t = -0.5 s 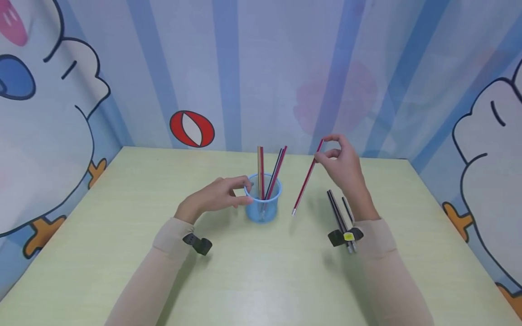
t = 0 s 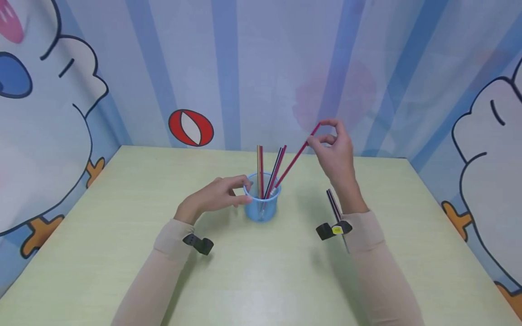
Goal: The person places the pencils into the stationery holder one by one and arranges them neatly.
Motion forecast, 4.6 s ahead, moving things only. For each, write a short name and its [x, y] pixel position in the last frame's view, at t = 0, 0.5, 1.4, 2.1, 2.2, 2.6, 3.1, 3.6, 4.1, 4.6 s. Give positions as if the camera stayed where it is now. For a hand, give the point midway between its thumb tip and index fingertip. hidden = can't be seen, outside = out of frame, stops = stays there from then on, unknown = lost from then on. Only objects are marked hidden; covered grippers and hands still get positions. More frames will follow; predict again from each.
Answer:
red striped pencil: [295, 159] [281, 168] [265, 178] [270, 178] stops
right hand: [309, 133] [292, 141] [271, 153] [307, 159] [310, 162] [318, 173] [320, 181] [318, 189] [318, 193] [315, 193]

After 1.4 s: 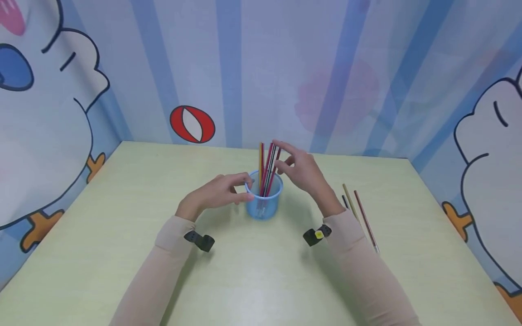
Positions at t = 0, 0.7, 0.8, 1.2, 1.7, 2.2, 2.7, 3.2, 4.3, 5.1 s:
black striped pencil: [343, 220] [343, 220] [343, 220] [343, 220] [343, 220] [343, 220] [337, 221] [334, 221] [324, 187] [304, 158]
right hand: [273, 151] [309, 158] [312, 160] [319, 171] [321, 179] [319, 188] [319, 192] [316, 191] [321, 155] [319, 134]

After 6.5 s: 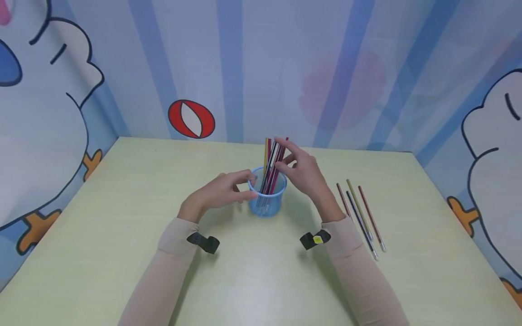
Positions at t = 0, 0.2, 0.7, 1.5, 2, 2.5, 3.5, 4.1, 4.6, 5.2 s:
red and white striped pencil: [348, 213] [348, 213] [348, 213] [348, 213] [348, 213] [346, 213] [336, 199] [328, 170] [307, 155] [288, 162]
right hand: [275, 151] [280, 149] [311, 147] [334, 173] [332, 183] [329, 184] [327, 165] [334, 140] [321, 130] [300, 136]

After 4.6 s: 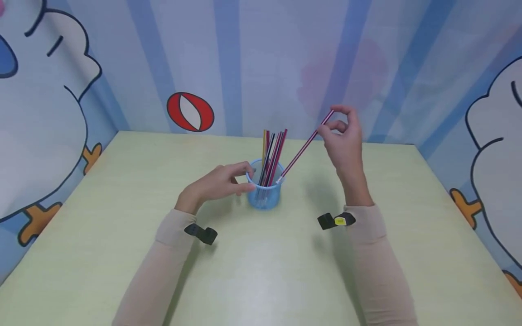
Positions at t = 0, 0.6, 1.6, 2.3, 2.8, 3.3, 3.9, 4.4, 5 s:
red and white striped pencil: [305, 147] [286, 153] [278, 164] stops
dark blue striped pencil: [361, 217] [361, 217] [361, 217] [361, 217] [361, 217] [361, 217] [361, 217] [358, 215] [352, 211]
right hand: [320, 121] [298, 127] [288, 138] [325, 138] [336, 145] [337, 161] [339, 173] [334, 179] [328, 177]

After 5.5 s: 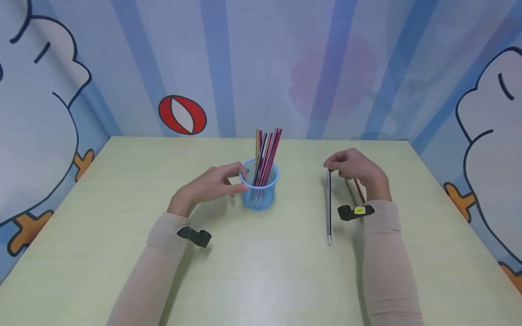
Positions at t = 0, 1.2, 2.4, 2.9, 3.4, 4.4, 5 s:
dark blue striped pencil: [329, 206] [315, 150] [276, 166] [269, 166] stops
right hand: [320, 165] [336, 118] [286, 133] [275, 140] [288, 135] [333, 149] [338, 166]

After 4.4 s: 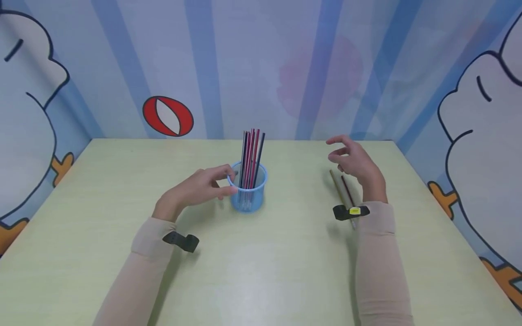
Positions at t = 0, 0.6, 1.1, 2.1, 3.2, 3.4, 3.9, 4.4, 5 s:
yellow pencil: [343, 199] [343, 199] [341, 198] [331, 194] [319, 158] [315, 151] [304, 141] [294, 143] [271, 156]
right hand: [322, 150] [326, 167] [323, 170] [313, 166] [327, 130] [329, 126] [323, 120] [311, 119] [278, 129]

